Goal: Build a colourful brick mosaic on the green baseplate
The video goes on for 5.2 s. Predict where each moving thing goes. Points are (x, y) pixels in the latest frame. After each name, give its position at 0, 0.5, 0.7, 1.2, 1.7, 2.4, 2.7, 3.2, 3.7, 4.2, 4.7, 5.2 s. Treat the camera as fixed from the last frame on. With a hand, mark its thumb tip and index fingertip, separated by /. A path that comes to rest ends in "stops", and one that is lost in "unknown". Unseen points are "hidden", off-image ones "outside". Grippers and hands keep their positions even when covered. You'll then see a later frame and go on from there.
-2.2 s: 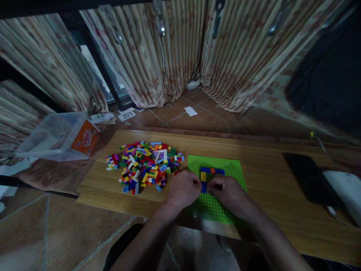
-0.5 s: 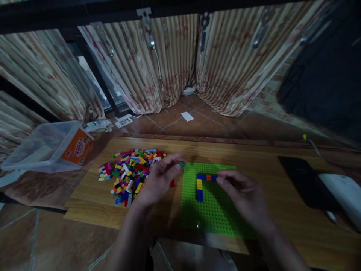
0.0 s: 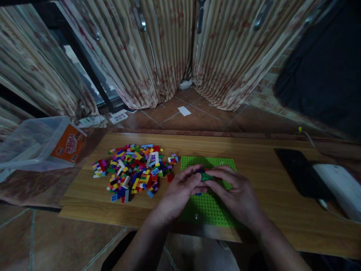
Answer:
dark green brick: (206, 177) (205, 192) stops
left hand: (201, 175)/(202, 168) (194, 182)/(195, 185) (194, 185)/(196, 188) (201, 190)/(197, 189) (201, 190)/(196, 188) (201, 191)/(195, 187) (198, 185)/(197, 188) (196, 193)/(196, 188) (195, 194)/(196, 187) (199, 193)/(199, 188) (148, 168)/(154, 164) (120, 169)/(126, 160)
right hand: (208, 182)/(205, 176) (210, 195)/(206, 192) (208, 196)/(204, 192) (208, 197)/(205, 192) (210, 193)/(210, 194) (209, 193)/(209, 194) (213, 185)/(211, 187) (213, 190)/(210, 194) (212, 190)/(210, 195) (210, 188)/(210, 191) (209, 177)/(210, 178) (200, 180)/(201, 180)

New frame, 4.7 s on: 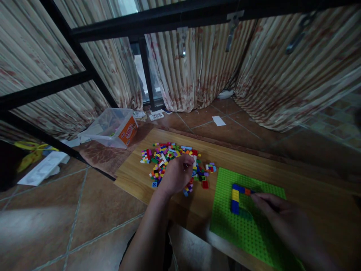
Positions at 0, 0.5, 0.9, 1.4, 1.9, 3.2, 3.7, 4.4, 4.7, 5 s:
dark green brick: hidden hidden hidden hidden (210, 176) (271, 204) (264, 215) (260, 203) stops
left hand: (191, 167)/(197, 165) (166, 160)/(172, 154) (171, 165)/(176, 160) (182, 161)/(181, 161) (208, 173)/(204, 174) (192, 161)/(193, 157) (196, 162)/(196, 157) (243, 202)/(247, 196) (252, 212)/(255, 204) (251, 209)/(255, 201)
right hand: (254, 198)/(251, 198) (243, 196)/(241, 197) (238, 198)/(237, 198) (238, 197)/(236, 197) (235, 196)/(231, 191) (267, 207)/(262, 199) (263, 218)/(258, 212) (261, 204)/(264, 207) (261, 204)/(266, 212) (257, 203)/(265, 216)

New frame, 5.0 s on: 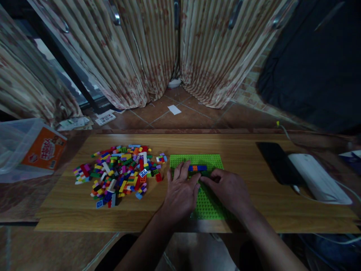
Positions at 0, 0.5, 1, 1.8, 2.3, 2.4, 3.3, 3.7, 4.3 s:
left hand: (197, 185)/(200, 176) (199, 185)/(202, 175) (202, 185)/(202, 176) (203, 179)/(206, 174) stops
right hand: (202, 177)/(210, 184) (208, 174)/(208, 181) (209, 173)/(206, 177) (209, 172)/(207, 178) (209, 172)/(206, 178) (209, 172)/(206, 179) (210, 176)/(209, 181) stops

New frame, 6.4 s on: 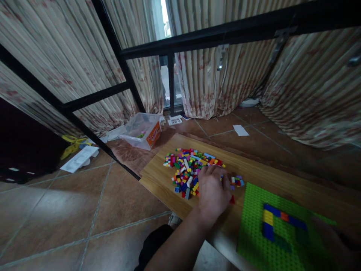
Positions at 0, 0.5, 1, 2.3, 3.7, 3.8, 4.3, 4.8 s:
small white and purple brick piece: hidden hidden hidden hidden (224, 182) (228, 185) stops
left hand: (225, 178)/(231, 176) (210, 170)/(212, 162) (200, 166)/(205, 163) (177, 147)/(178, 144) (225, 180)/(227, 184) (229, 180)/(228, 186) (231, 177)/(229, 184) (232, 179)/(232, 185)

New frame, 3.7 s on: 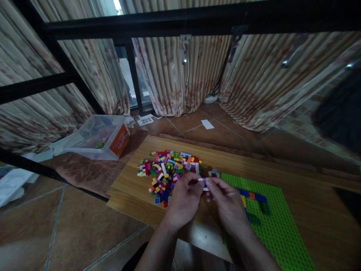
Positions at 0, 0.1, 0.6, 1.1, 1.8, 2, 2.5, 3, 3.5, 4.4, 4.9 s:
small white and purple brick piece: (204, 183) (209, 185) (211, 184) (210, 186) (201, 182) (192, 175) hidden hidden hidden hidden hidden
left hand: (205, 181)/(207, 184) (208, 180)/(208, 186) (210, 176)/(209, 184) (211, 178)/(211, 184) (197, 176)/(201, 182) (185, 172)/(189, 174) (169, 173)/(175, 171) (166, 168)/(170, 165) (164, 166)/(168, 162) (180, 168)/(181, 167) (178, 165)/(180, 176)
right hand: (207, 182)/(204, 180) (209, 182)/(205, 183) (215, 181)/(211, 183) (213, 179)/(208, 182) (201, 177)/(199, 181) (188, 171)/(187, 174) (181, 167)/(179, 165) (178, 169)/(174, 166) (176, 166)/(174, 165) (184, 169)/(183, 162) (181, 170)/(181, 165)

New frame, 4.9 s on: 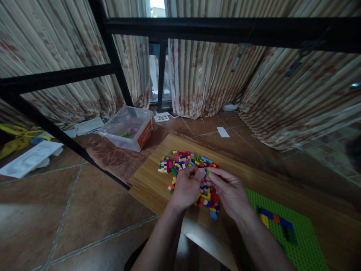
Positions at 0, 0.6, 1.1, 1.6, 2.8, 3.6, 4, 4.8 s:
left hand: (208, 168)/(207, 179) (204, 172)/(207, 174) (203, 170)/(203, 171) (206, 173)/(211, 175) (158, 156)/(160, 156) (221, 176)/(222, 184) (222, 176)/(221, 188) (216, 176)/(217, 187)
right hand: (210, 175)/(208, 169) (205, 173)/(203, 168) (207, 174)/(205, 171) (208, 176)/(206, 175) (169, 171)/(168, 155) (225, 173)/(215, 179) (225, 176)/(213, 181) (225, 176)/(211, 181)

